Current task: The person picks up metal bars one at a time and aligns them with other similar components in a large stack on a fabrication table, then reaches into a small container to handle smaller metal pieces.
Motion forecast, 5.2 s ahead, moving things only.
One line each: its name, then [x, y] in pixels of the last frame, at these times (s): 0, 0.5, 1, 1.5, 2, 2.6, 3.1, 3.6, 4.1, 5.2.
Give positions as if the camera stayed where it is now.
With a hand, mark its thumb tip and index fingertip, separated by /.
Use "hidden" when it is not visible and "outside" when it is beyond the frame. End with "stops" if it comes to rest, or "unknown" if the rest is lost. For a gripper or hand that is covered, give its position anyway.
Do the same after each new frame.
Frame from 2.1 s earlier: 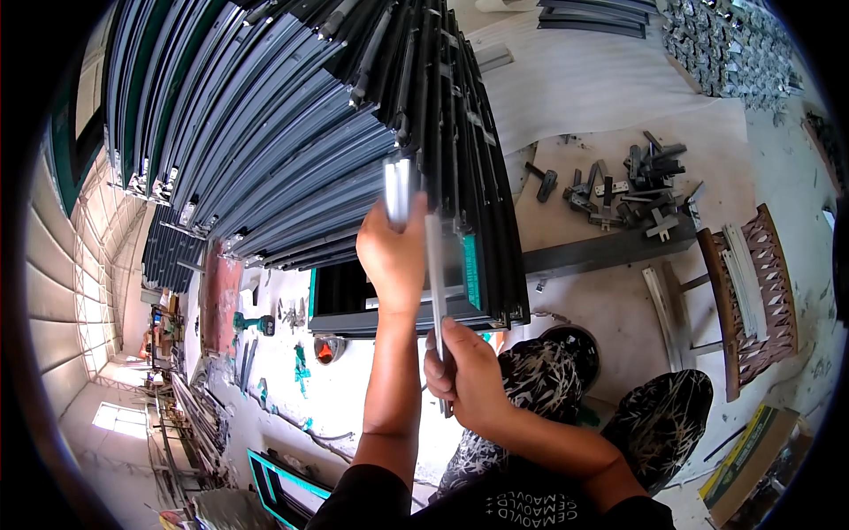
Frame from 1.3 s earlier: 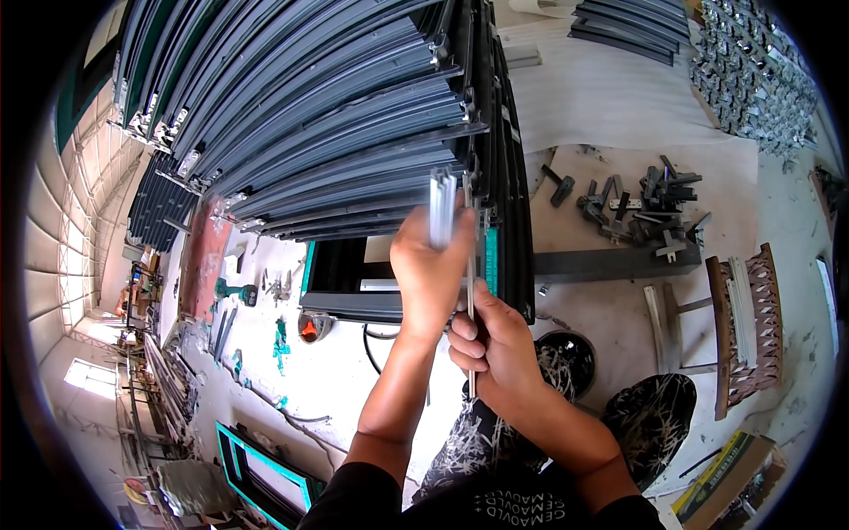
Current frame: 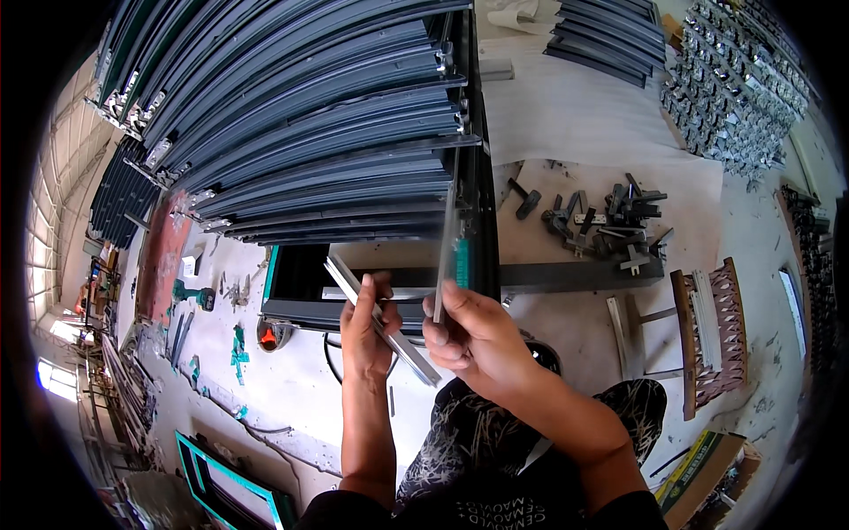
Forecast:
bunch of silver metal bars: [382, 322] [393, 325] [418, 325] [420, 208] [437, 168] [415, 170] [418, 153] [355, 259] [397, 324] [439, 318]
silver metal bar: [444, 258] [451, 214] [451, 214] hidden hidden hidden hidden hidden hidden hidden
silver metal bar: hidden hidden [423, 308] [453, 260] [446, 276] [463, 222] [450, 212] [455, 206] [456, 139] [456, 139]
left hand: [368, 279]/[386, 275] [357, 286]/[385, 271] [393, 285]/[422, 266] [448, 196]/[445, 196] [459, 171]/[453, 180] [454, 163]/[450, 163] [457, 155]/[450, 155] [356, 209]/[373, 209] [360, 280]/[389, 274] [413, 266]/[458, 243]
right hand: [456, 285]/[430, 311] [462, 224]/[450, 258] [475, 343]/[480, 336] [481, 301]/[465, 297] [459, 285]/[447, 289] [470, 239]/[447, 281] [447, 226]/[421, 262] [466, 215]/[426, 247] [461, 213]/[458, 240] [499, 317]/[502, 316]

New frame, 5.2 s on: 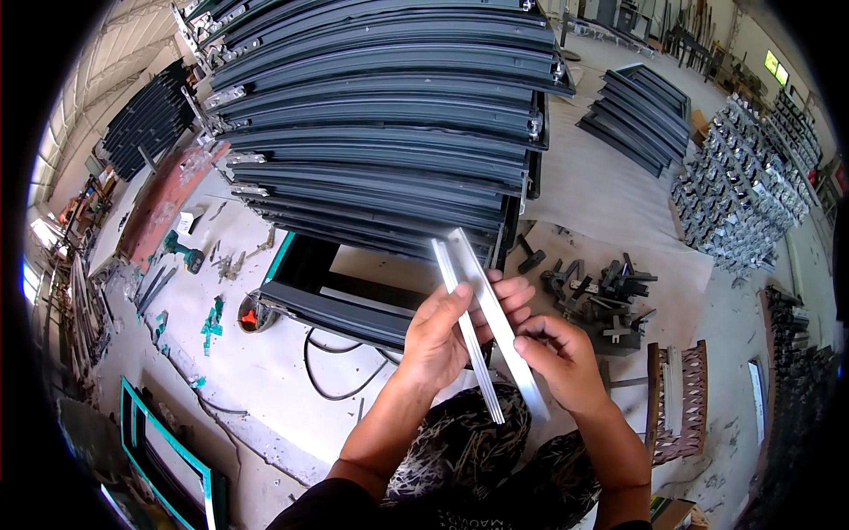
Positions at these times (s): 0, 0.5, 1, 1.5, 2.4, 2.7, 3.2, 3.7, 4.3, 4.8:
bunch of silver metal bars: [468, 331] [464, 196] [488, 175] [494, 144] [428, 309] [446, 283] [505, 306] [530, 316] [505, 279] [476, 221]
silver metal bar: [497, 322] [526, 243] [507, 251] [507, 238] [546, 127] [546, 127] [546, 127] [546, 127] [546, 127] hidden
left hand: [462, 282]/[496, 274] [493, 184]/[497, 179] [520, 170]/[519, 169] [521, 146]/[513, 171] [407, 258]/[447, 268] [410, 243]/[451, 237] [473, 253]/[509, 239] [507, 262]/[534, 248] [519, 239]/[533, 222] [531, 188]/[523, 195]
right hand: [515, 342]/[514, 343] [532, 254]/[512, 269] [521, 218]/[493, 228] [524, 184]/[518, 205] [514, 166]/[555, 177] [472, 342]/[505, 334] [527, 350]/[539, 334] [555, 349]/[555, 342] [567, 303]/[557, 297] [561, 275]/[536, 275]

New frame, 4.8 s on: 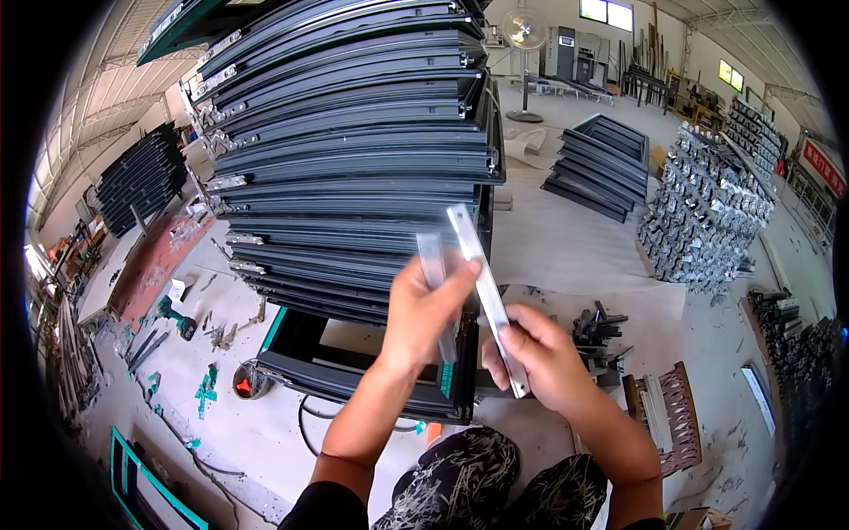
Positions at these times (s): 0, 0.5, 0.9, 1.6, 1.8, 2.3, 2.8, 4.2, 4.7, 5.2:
bunch of silver metal bars: [436, 291] [466, 182] [449, 182] [445, 177] [449, 177] [453, 169] [460, 165] [431, 241] [419, 278] [482, 431]
silver metal bar: [488, 299] [475, 261] [437, 259] [426, 256] [426, 257] [433, 248] [441, 240] [454, 230] [482, 248] [529, 232]
left hand: [475, 262]/[472, 267] [485, 185]/[470, 202] [477, 182]/[470, 178] [480, 176]/[475, 174] [483, 177]/[479, 176] [489, 170]/[480, 177] [488, 174]/[481, 177] [461, 181]/[468, 186] [439, 222]/[450, 224] [498, 402]/[508, 405]
right hand: [506, 325]/[489, 328] [488, 242]/[478, 252] [472, 229]/[448, 244] [498, 165]/[495, 153] [496, 168]/[496, 155] [490, 213]/[501, 183] [453, 259]/[456, 227] [454, 245]/[462, 216] [488, 244]/[496, 219] [522, 220]/[526, 203]

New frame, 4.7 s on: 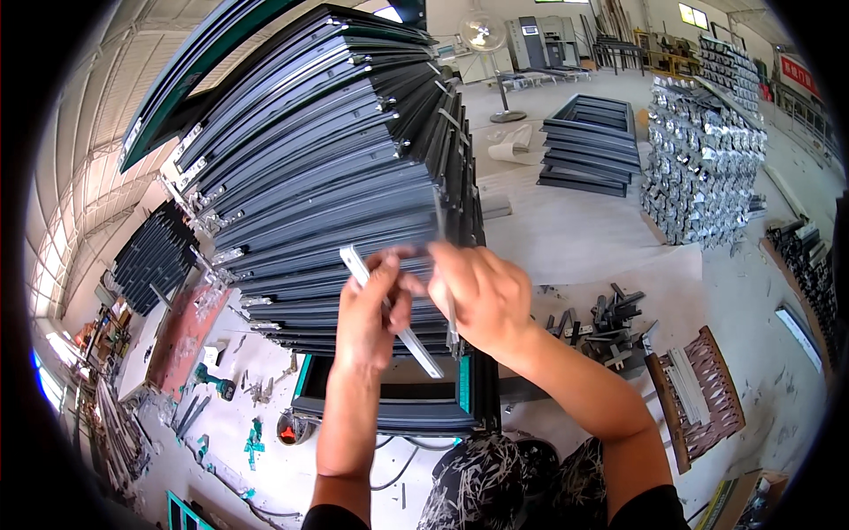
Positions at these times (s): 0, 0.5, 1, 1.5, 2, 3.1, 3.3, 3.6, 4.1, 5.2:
bunch of silver metal bars: [390, 313] [494, 441] [493, 445] [484, 458] [477, 463] [453, 432] [469, 429] [504, 427] [504, 454] [426, 395]
silver metal bar: [446, 272] [478, 249] [481, 252] [465, 261] [462, 228] [442, 235] [442, 235] [442, 235] [442, 235] hidden
silver metal bar: hidden hidden hidden hidden hidden hidden hidden hidden [510, 445] [537, 311]
left hand: [393, 261]/[411, 257] [505, 411]/[516, 412] [505, 419]/[517, 420] [497, 427]/[509, 428] [486, 429]/[501, 433] [418, 415]/[448, 407] [442, 416]/[467, 408] [475, 409]/[498, 401] [471, 435]/[495, 423] [428, 402]/[421, 397]
right hand: [443, 270]/[440, 246] [462, 242]/[459, 225] [475, 260]/[464, 234] [461, 261]/[444, 238] [464, 267]/[464, 235] [517, 373]/[525, 363] [493, 451]/[501, 436] [511, 450]/[517, 432] [524, 451]/[523, 446] [541, 336]/[540, 309]

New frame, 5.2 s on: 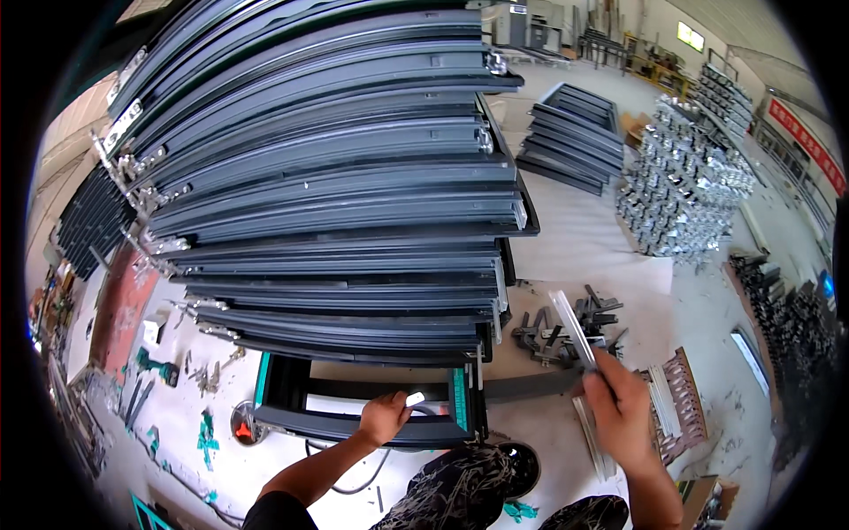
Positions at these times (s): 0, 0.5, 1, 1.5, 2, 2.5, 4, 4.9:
bunch of silver metal bars: [406, 403] [413, 406] [416, 404] [418, 403] [418, 403] [413, 403] [379, 381] [399, 410]
silver metal bar: [584, 351] [552, 263] [543, 272] [589, 249] [598, 280] [637, 363] [551, 398] [533, 410]
left hand: [408, 410]/[401, 405] [417, 410]/[408, 409] [420, 410]/[412, 407] [421, 409]/[412, 406] [423, 409]/[413, 407] [424, 406]/[417, 404] [383, 387]/[371, 383] [417, 402]/[427, 403]
right hand: [587, 378]/[586, 349] [570, 298]/[575, 280] [540, 251]/[528, 276] [589, 222]/[560, 258] [604, 241]/[568, 280] [662, 333]/[616, 347] [543, 403]/[542, 410] [521, 411]/[517, 410]

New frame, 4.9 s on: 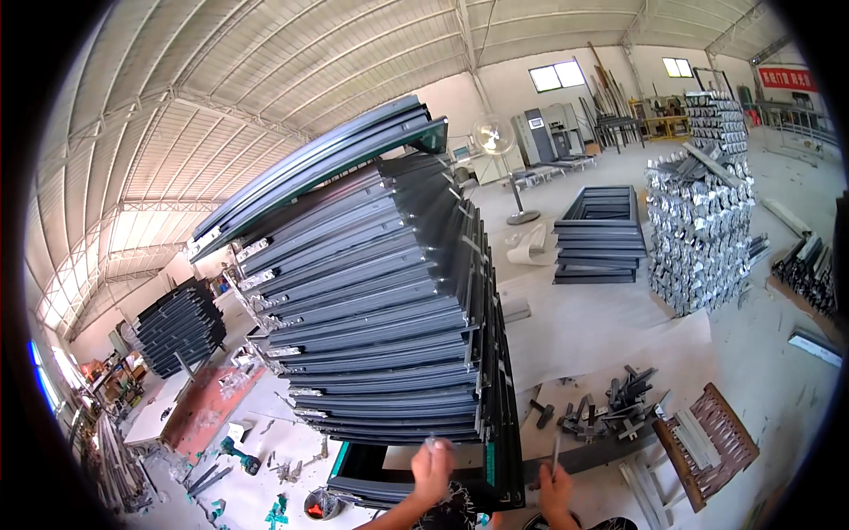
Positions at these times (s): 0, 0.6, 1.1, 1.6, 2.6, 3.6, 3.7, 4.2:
bunch of silver metal bars: [430, 450] [520, 478] [554, 483] [578, 486] [512, 505] [471, 468] [474, 472] [471, 462]
silver metal bar: [554, 466] [536, 483] [563, 483] [588, 482] hidden hidden hidden hidden
small metal fitting: hidden hidden hidden hidden hidden [571, 511] [571, 505] [570, 479]
left hand: [441, 444]/[452, 450] [504, 439]/[500, 428] unknown
right hand: [543, 467]/[541, 468] [519, 502]/[520, 499] [531, 510]/[537, 498] [571, 502]/[568, 508] [507, 524]/[504, 529] [566, 504]/[565, 502] [556, 505]/[557, 499] [569, 481]/[570, 481]

